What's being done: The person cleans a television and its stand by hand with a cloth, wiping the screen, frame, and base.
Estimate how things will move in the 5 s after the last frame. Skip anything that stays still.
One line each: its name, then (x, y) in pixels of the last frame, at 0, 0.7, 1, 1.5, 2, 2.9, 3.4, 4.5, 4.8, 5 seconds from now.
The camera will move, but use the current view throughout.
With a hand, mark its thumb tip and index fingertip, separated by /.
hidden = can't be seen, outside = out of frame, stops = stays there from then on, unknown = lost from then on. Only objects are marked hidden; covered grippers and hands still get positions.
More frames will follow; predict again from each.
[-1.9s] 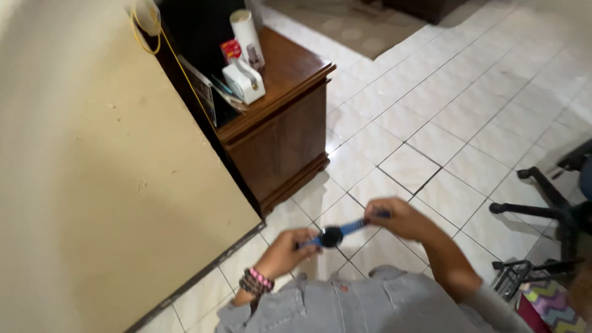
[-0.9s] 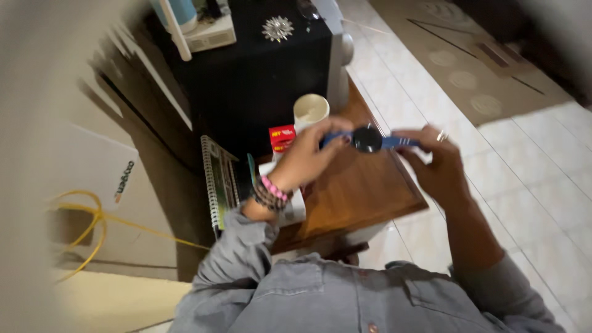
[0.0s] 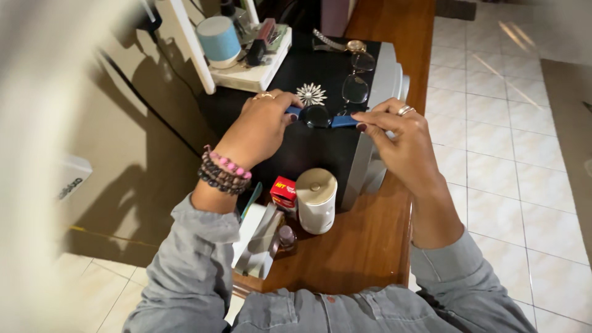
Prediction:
smartwatch with blue strap: (316, 117) (309, 97) (309, 97) hidden hidden hidden hidden hidden hidden hidden
left hand: (292, 115)/(297, 106) (268, 195)/(269, 183) outside outside outside unknown
right hand: (366, 126)/(355, 116) (352, 207)/(352, 210) (233, 322)/(229, 320) outside outside outside unknown

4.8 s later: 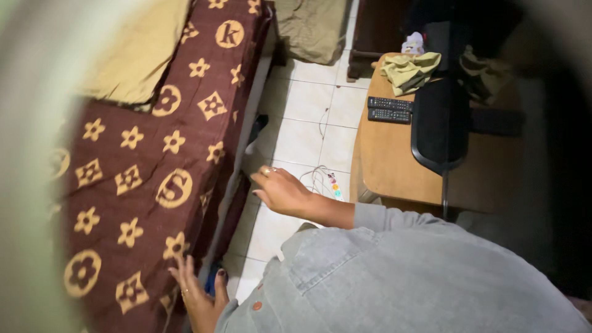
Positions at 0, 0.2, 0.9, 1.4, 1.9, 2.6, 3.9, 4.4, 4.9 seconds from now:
pale yellow cloth: (409, 71) (409, 71) (409, 71) (408, 68) (401, 82) (409, 55) outside outside outside
left hand: (220, 274)/(190, 257) (227, 200)/(196, 174) (263, 23)/(270, 2) (333, 0)/outside outside outside/(435, 0) outside outside outside
right hand: (257, 194)/(256, 184) (247, 151)/(247, 124) (315, 51)/(330, 47) (403, 49)/(423, 53) (425, 62)/(429, 68) (432, 22)/(438, 29) outside outside outside

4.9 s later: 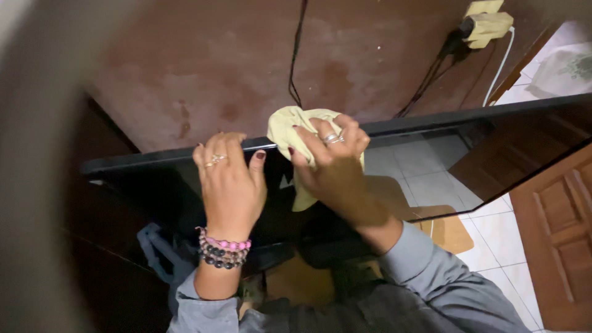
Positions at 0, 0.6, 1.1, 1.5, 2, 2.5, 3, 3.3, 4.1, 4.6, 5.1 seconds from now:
pale yellow cloth: (303, 137) (414, 123) (478, 115) (491, 115) (565, 105) outside outside outside (455, 109) (251, 141) (132, 156)
left hand: (262, 154)/(243, 136) (269, 144)/(247, 138) (290, 128)/(274, 123) (429, 132)/(423, 107) (416, 127)/(416, 112) (413, 129)/(416, 112) (412, 130)/(416, 113) (419, 137)/(417, 106) (98, 192)/(91, 180) (86, 195)/(81, 174) (80, 207)/(90, 173)
right hand: (296, 154)/(296, 128) (407, 133)/(411, 114) (467, 121)/(474, 107) (470, 121)/(480, 108) (564, 108)/(575, 89) outside outside outside (461, 110)/(472, 104) (227, 143)/(237, 130) (85, 175)/(102, 166)

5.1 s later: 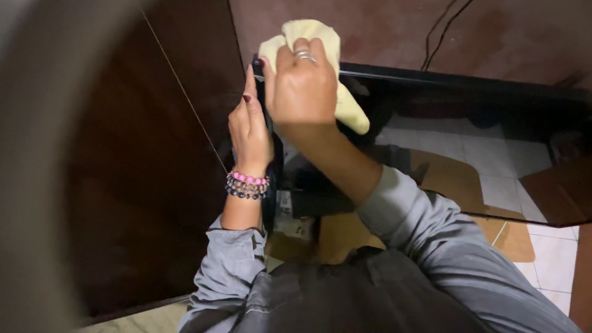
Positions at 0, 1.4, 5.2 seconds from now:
pale yellow cloth: (310, 56) (293, 160) (292, 235)
left hand: (249, 95)/(248, 66) (309, 68)/(296, 63) unknown
right hand: (266, 63)/(283, 59) (261, 166)/(252, 149) (293, 234)/(295, 230)

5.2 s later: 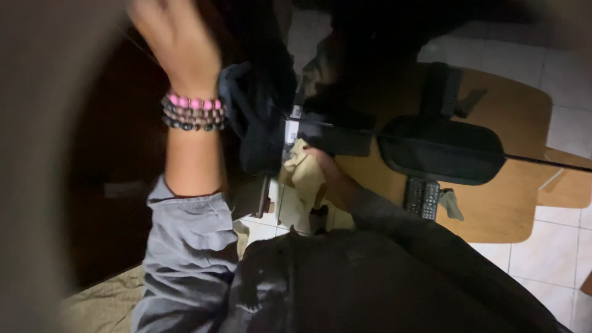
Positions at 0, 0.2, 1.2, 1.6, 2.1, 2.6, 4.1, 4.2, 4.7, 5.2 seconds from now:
pale yellow cloth: (303, 171) (319, 176) (344, 148) (374, 143) (416, 150) (400, 172) (510, 202) (497, 202) stops
small gray-green cloth: (450, 203) (450, 203) (450, 203) (450, 203) (450, 203) (450, 203) (450, 203) (447, 195) (475, 153) (460, 144)
right hand: (304, 171)/(307, 166) (310, 155)/(311, 147) (327, 153)/(324, 134) (364, 148)/(360, 134) (416, 150)/(422, 138) (397, 173)/(398, 156) (469, 198)/(484, 186) (454, 202)/(461, 190) (497, 167)/(498, 151) (505, 152)/(493, 151)

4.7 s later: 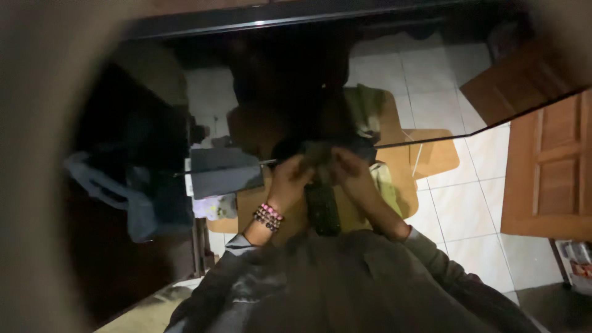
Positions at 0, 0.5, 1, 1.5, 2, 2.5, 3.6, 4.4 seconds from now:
small gray-green cloth: (318, 160) (261, 166) (260, 185) (273, 197) (227, 198) outside (13, 121) hidden
left hand: (313, 172)/(307, 155) (231, 169)/(237, 164) (247, 199)/(244, 181) (266, 202)/(262, 191) (220, 192)/(221, 180) (54, 146)/(65, 123) (103, 133)/(87, 113) (80, 130)/(98, 118)
right hand: (334, 167)/(332, 154) (295, 161)/(288, 163) (277, 186)/(275, 186) (277, 193)/(275, 189) (223, 196)/(221, 182) (30, 160)/outside (60, 140)/(21, 117) (175, 179)/(156, 172)

